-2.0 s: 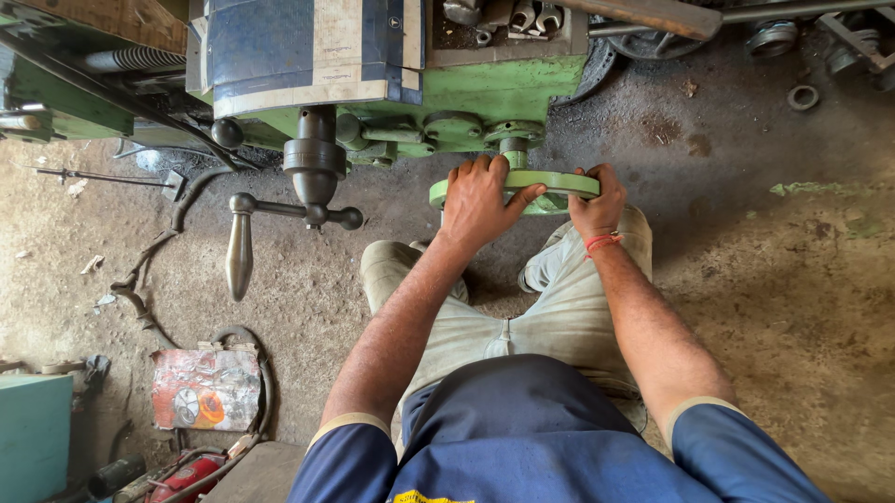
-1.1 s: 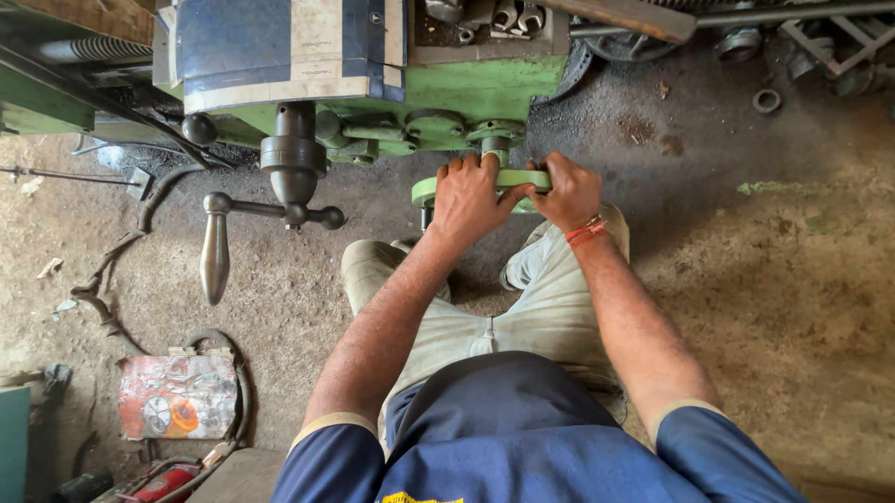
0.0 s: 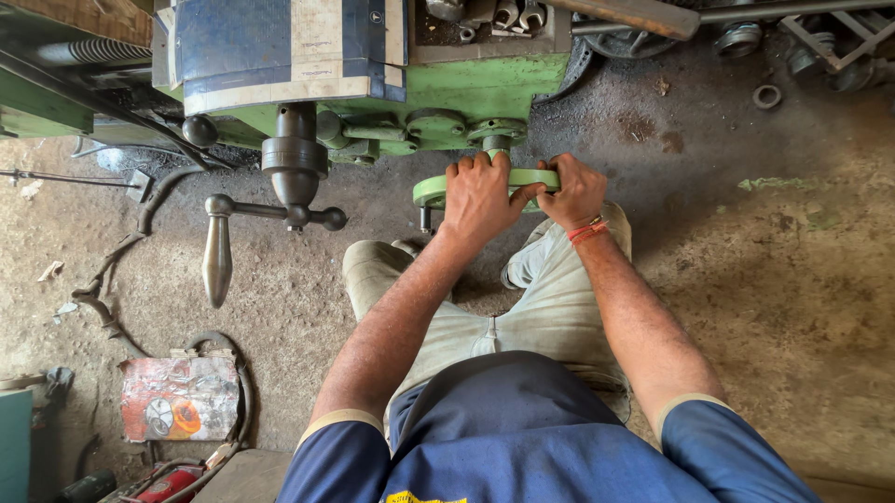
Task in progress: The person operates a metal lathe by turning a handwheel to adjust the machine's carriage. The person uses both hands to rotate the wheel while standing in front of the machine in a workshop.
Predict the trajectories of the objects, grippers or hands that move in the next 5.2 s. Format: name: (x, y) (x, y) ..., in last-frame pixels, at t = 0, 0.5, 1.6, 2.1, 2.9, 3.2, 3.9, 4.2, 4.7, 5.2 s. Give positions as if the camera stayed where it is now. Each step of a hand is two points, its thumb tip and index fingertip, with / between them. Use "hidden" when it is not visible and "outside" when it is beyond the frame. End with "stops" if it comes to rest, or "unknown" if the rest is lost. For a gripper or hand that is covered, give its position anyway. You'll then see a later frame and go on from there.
left hand: (542, 189)/(497, 172) (545, 192)/(500, 176) (552, 191)/(508, 176) (558, 192)/(512, 176) (562, 190)/(518, 174) (564, 189)/(521, 173) (570, 192)/(527, 175) (572, 193)/(530, 174) (577, 193)/(533, 175) (575, 193)/(538, 171)
right hand: (534, 164)/(548, 164) (538, 168)/(550, 168) (541, 158)/(555, 166) (547, 160)/(558, 165) (551, 158)/(562, 163) (550, 154)/(563, 162) (551, 146)/(565, 155) (552, 149)/(566, 158) (561, 155)/(570, 162) (564, 151)/(573, 158)

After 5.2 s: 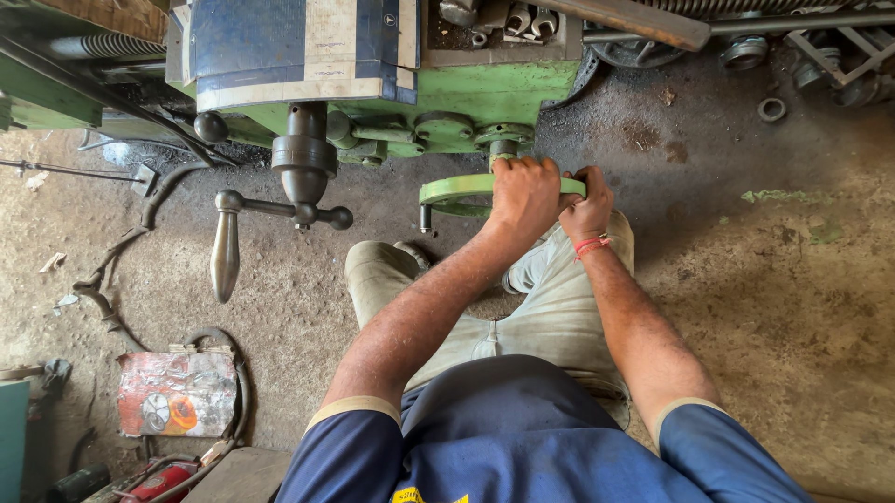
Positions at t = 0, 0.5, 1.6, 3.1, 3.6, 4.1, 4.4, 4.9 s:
green lathe handwheel: (502, 193) (502, 180) (498, 124) outside outside outside outside outside
left hand: (574, 200)/(538, 179) (581, 191)/(545, 167) (598, 116)/(563, 91) outside outside outside outside outside
right hand: (564, 160)/(573, 166) (574, 153)/(578, 153) (423, 80)/(449, 44) outside outside outside outside outside

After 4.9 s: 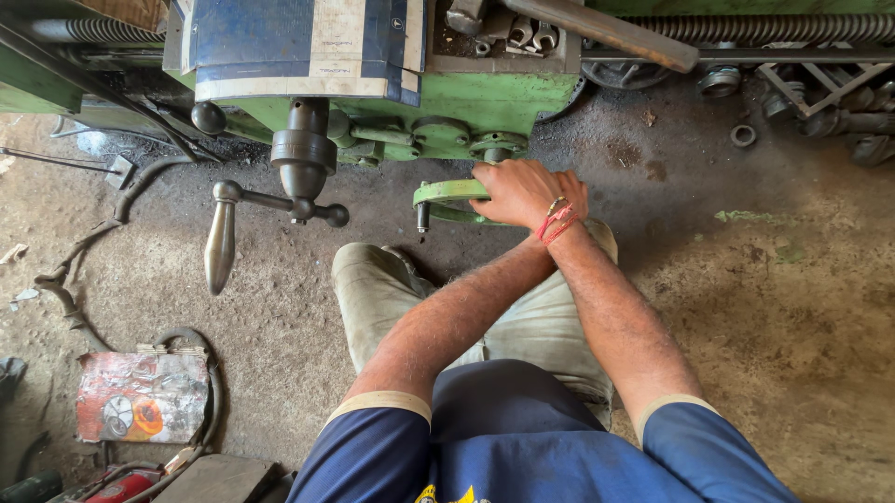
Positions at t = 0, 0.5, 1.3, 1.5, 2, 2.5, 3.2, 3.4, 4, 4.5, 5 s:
green lathe handwheel: (494, 197) (494, 197) (487, 191) (485, 190) (477, 175) (473, 170) (465, 156) (455, 140) (422, 81) (386, 28) (406, 79)
left hand: (576, 184)/(568, 174) (574, 182)/(566, 171) (573, 176)/(566, 161) (571, 174)/(566, 158) (570, 165)/(565, 147) (567, 159)/(563, 139) (562, 144)/(560, 119) (560, 138)/(558, 112) (554, 97)/(555, 62) (557, 116)/(570, 73) (341, 147)/(339, 147)
right hand: (475, 203)/(491, 188) (474, 199)/(490, 185) (472, 193)/(486, 179) (472, 191)/(486, 176) (464, 173)/(479, 159) (462, 169)/(475, 151) (456, 152)/(468, 133) (449, 137)/(461, 117) (393, 65)/(409, 42) outside (395, 81)/(415, 50)

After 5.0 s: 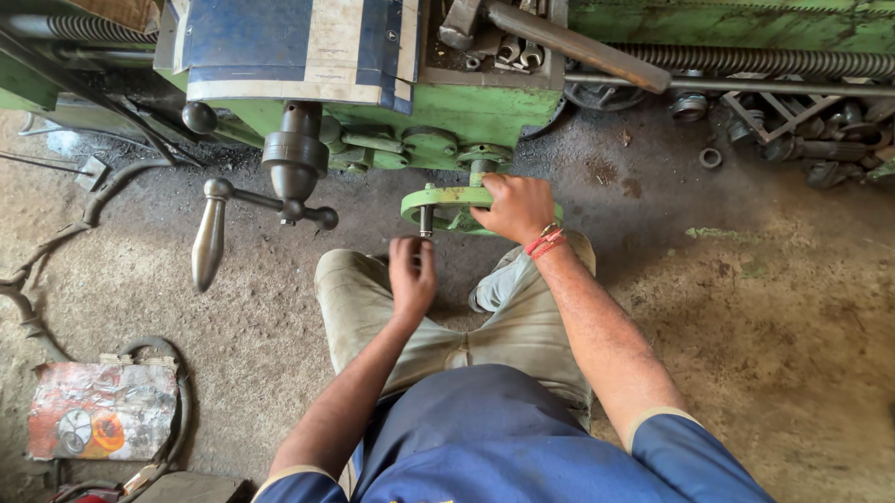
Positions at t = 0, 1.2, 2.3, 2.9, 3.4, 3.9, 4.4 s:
left hand: (432, 244)/(428, 241) (416, 174)/(420, 192) (433, 167)/(433, 188) (427, 167)/(428, 183) (437, 164)/(437, 181) (436, 164)/(436, 178) (446, 162)/(446, 173)
right hand: (473, 207)/(488, 191) (475, 206)/(494, 188) (491, 198)/(513, 183) (486, 196)/(506, 180) (496, 191)/(516, 180) (497, 191)/(516, 177) (505, 183)/(525, 177)

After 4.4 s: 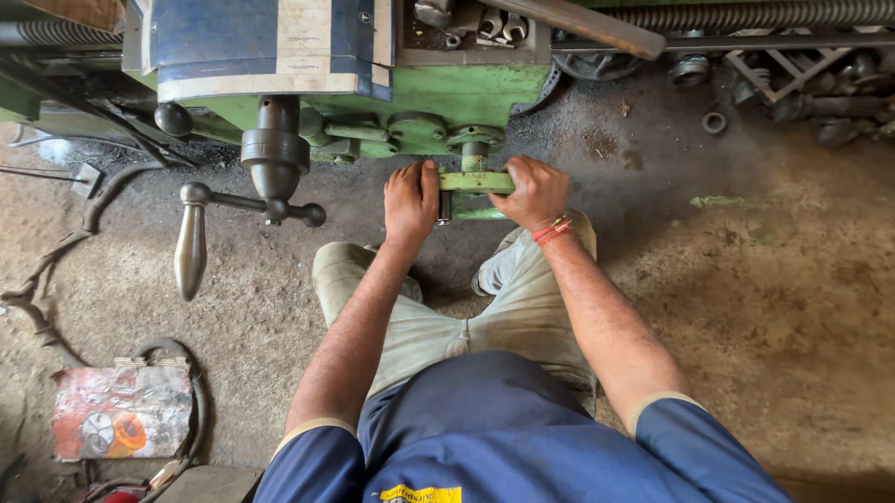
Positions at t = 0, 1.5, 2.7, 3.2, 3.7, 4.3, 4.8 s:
left hand: (430, 165)/(431, 174) (462, 191)/(432, 173) (463, 192)/(428, 170) (471, 191)/(434, 171) (477, 190)/(439, 172) (484, 187)/(442, 169) (486, 185)/(443, 170)
right hand: (491, 181)/(509, 175) (498, 174)/(516, 180) (494, 175)/(512, 180) (500, 171)/(518, 180) (505, 171)/(522, 179) (510, 168)/(527, 176) (511, 165)/(527, 173)

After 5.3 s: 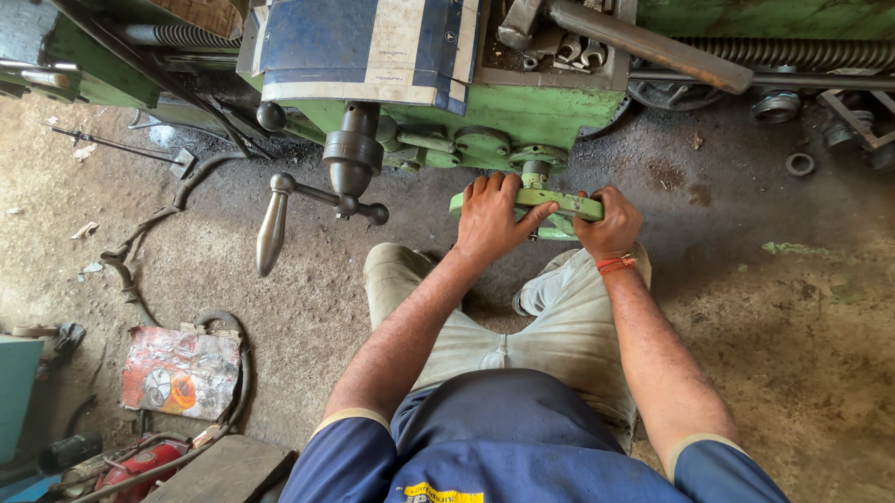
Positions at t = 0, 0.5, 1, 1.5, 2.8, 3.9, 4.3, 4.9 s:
left hand: (556, 210)/(514, 189) (559, 210)/(517, 189) (564, 210)/(522, 187) (567, 210)/(525, 185) (579, 214)/(535, 188) (583, 220)/(540, 201) (582, 226)/(541, 207) (590, 231)/(548, 212)
right hand: (579, 194)/(594, 203) (583, 194)/(596, 202) (585, 194)/(599, 203) (585, 194)/(599, 203) (590, 196)/(605, 205) (591, 201)/(606, 209) (589, 208)/(605, 214) (593, 211)/(606, 217)

